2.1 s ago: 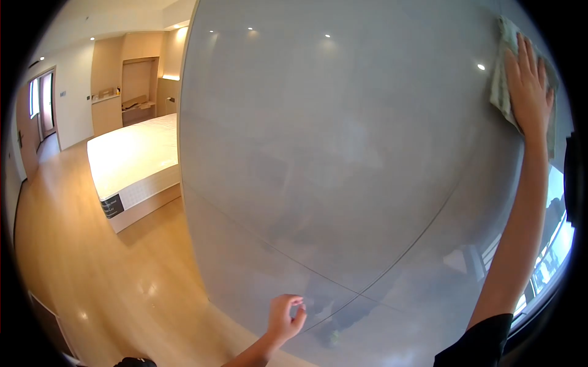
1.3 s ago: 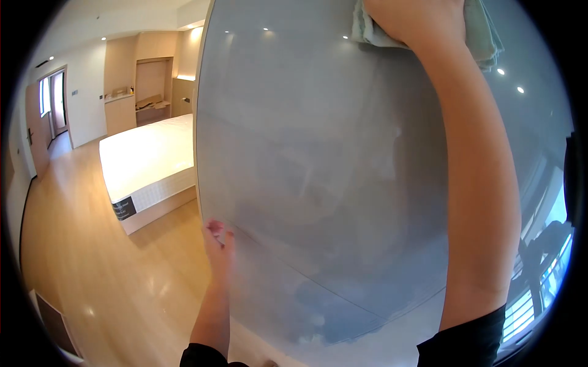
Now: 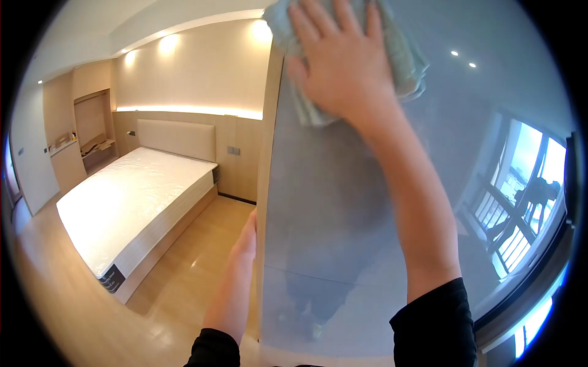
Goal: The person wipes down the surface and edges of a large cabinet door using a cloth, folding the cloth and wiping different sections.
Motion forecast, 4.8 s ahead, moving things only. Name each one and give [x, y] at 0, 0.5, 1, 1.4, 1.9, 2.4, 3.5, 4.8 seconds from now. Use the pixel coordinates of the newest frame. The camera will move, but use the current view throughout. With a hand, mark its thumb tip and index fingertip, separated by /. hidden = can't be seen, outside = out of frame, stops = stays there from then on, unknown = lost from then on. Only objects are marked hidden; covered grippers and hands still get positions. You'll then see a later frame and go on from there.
light green cleaning cloth: [349, 53] [319, 132] [332, 56] [333, 15] [334, 77] [334, 72] [332, 83] [332, 63]
left hand: [259, 211]/[273, 210] [264, 245]/[263, 236] [263, 246]/[258, 235] [264, 249]/[256, 234] [267, 248]/[258, 234] stops
right hand: [298, 59]/[299, 12] [297, 148]/[271, 107] [294, 56]/[288, 35] [296, 7]/outside [297, 60]/[301, 56] [297, 53]/[308, 54] [300, 70]/[308, 65] [297, 43]/[307, 36]

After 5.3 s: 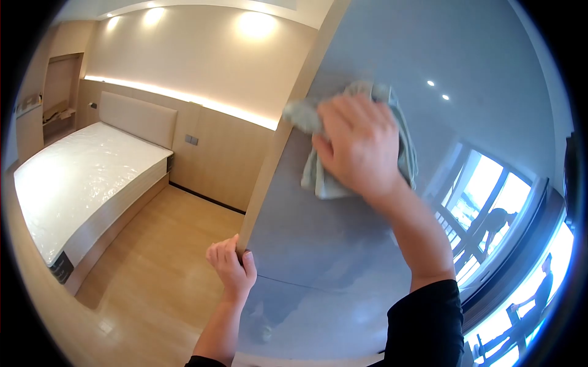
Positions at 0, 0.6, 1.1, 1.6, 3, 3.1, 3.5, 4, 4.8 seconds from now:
light green cleaning cloth: [354, 138] [462, 119] [334, 130] [347, 114] [442, 120] [430, 128] [343, 192] [298, 177] [297, 119]
left hand: [249, 250]/[238, 237] [242, 254]/[233, 241] [230, 260]/[220, 244] [230, 257]/[220, 242] [231, 254]/[222, 241] [231, 255]/[222, 242] [232, 258]/[223, 245] [235, 268]/[225, 248] [234, 269]/[223, 244]
right hand: [324, 134]/[333, 128] [469, 91]/[476, 93] [305, 118]/[316, 115] [319, 92]/[328, 86] [443, 87]/[457, 81] [424, 104]/[440, 91] [337, 208]/[328, 188] [293, 184]/[293, 165] [297, 113]/[303, 90]

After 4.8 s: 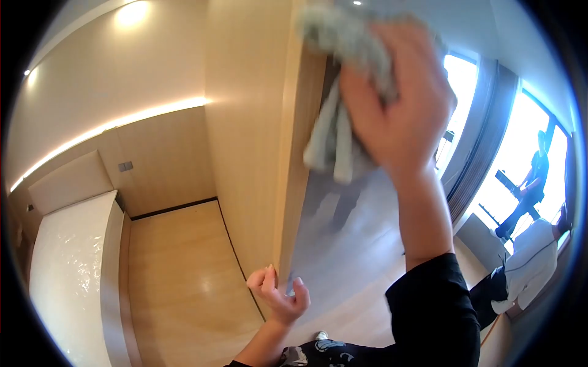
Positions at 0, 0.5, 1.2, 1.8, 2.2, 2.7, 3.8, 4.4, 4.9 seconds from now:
light green cleaning cloth: [358, 87] [348, 154] [352, 116] [344, 131] [330, 237] [383, 106] [346, 220] [429, 107] [430, 116]
left hand: [298, 280]/[272, 268] [298, 282]/[276, 269] [301, 277]/[281, 265] [297, 285]/[276, 272] [297, 291]/[276, 275] [296, 285]/[273, 269] [293, 291]/[268, 279] stops
right hand: [349, 77]/[360, 43] [340, 127]/[354, 97] [352, 87]/[363, 69] [338, 107]/[357, 80] [312, 244]/[322, 225] [380, 101]/[396, 84] [332, 225]/[338, 206] [440, 78]/[444, 79] [436, 91]/[443, 87]

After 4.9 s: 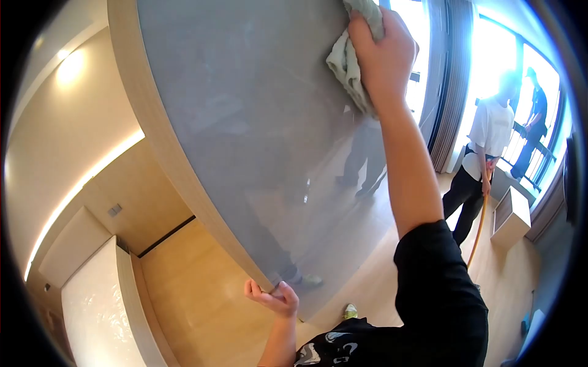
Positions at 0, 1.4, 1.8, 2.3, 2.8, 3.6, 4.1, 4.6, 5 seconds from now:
light green cleaning cloth: [356, 57] [309, 143] [332, 69] [344, 57] [287, 118] [267, 39] [275, 80] [284, 124] [298, 60]
left hand: [284, 283]/[256, 278] [277, 289]/[250, 283] [280, 288]/[249, 283] [279, 288]/[249, 282] [273, 251]/[244, 245] [264, 195]/[241, 189] unknown
right hand: [352, 26]/[362, 20] [296, 129]/[310, 104] [324, 37]/[341, 34] [334, 29]/[351, 21] [283, 116]/[284, 97] [259, 28]/[272, 16] unknown

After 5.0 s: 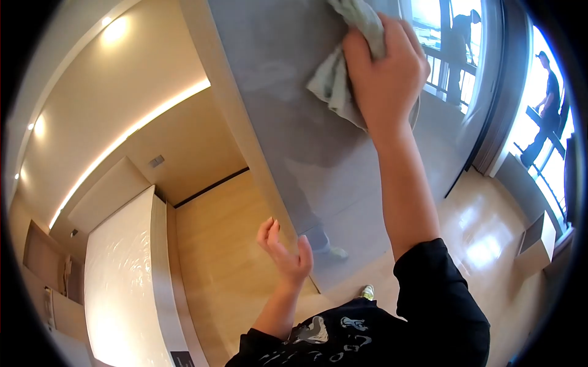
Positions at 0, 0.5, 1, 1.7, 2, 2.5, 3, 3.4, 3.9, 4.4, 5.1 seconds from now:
light green cleaning cloth: [354, 64] [291, 92] [285, 103] [294, 156] [319, 177] [324, 159] [392, 154] [426, 142] [458, 112] [450, 80] [454, 38]
left hand: [302, 236]/[276, 222] [297, 229]/[275, 218] [302, 232]/[280, 221] [299, 237]/[278, 224] [297, 244]/[282, 230] [300, 246]/[284, 235] [295, 250]/[277, 235] [283, 258]/[262, 239] [292, 248]/[267, 245] [301, 248]/[272, 247] [292, 246]/[265, 250]
right hand: [348, 52]/[357, 29] [293, 105]/[288, 73] [281, 107]/[280, 79] [287, 158]/[293, 133] [311, 181]/[307, 158] [310, 181]/[308, 150] [372, 156]/[383, 145] [415, 143]/[422, 136] [451, 110]/[458, 103] [443, 82]/[450, 69] [448, 44]/[449, 33]

